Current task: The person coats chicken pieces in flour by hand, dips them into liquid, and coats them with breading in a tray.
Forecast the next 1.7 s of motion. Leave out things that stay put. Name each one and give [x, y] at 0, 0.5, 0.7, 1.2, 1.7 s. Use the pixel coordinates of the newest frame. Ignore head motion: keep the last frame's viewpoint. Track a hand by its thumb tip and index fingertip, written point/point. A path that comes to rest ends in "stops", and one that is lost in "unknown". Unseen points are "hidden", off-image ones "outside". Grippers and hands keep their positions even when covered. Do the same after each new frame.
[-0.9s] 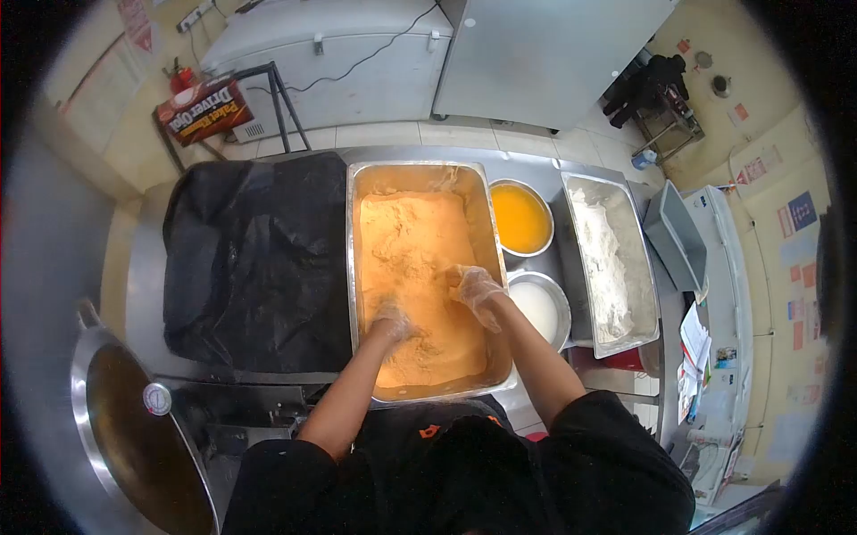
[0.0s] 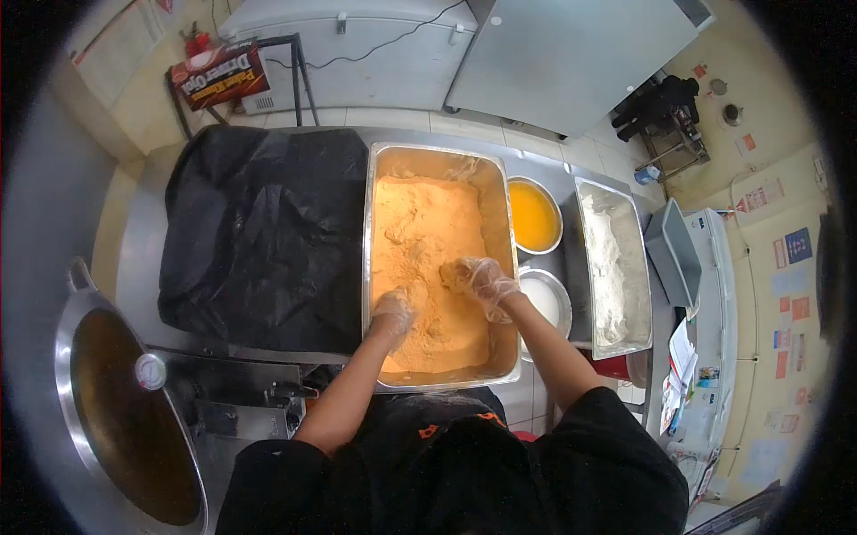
breaded chicken piece: [454, 276] [492, 277] [482, 292] [490, 306] [498, 281]
breaded chicken piece: [411, 293] [408, 289] [413, 287] [414, 304] [464, 284]
left hand: [417, 311]/[405, 298] [422, 309]/[401, 289] [424, 291]/[402, 266] [415, 297]/[403, 282] [464, 284]/[460, 274]
right hand: [461, 272]/[459, 266] [490, 281]/[494, 279] [482, 295]/[488, 292] [495, 310]/[494, 306] [503, 279]/[506, 277]

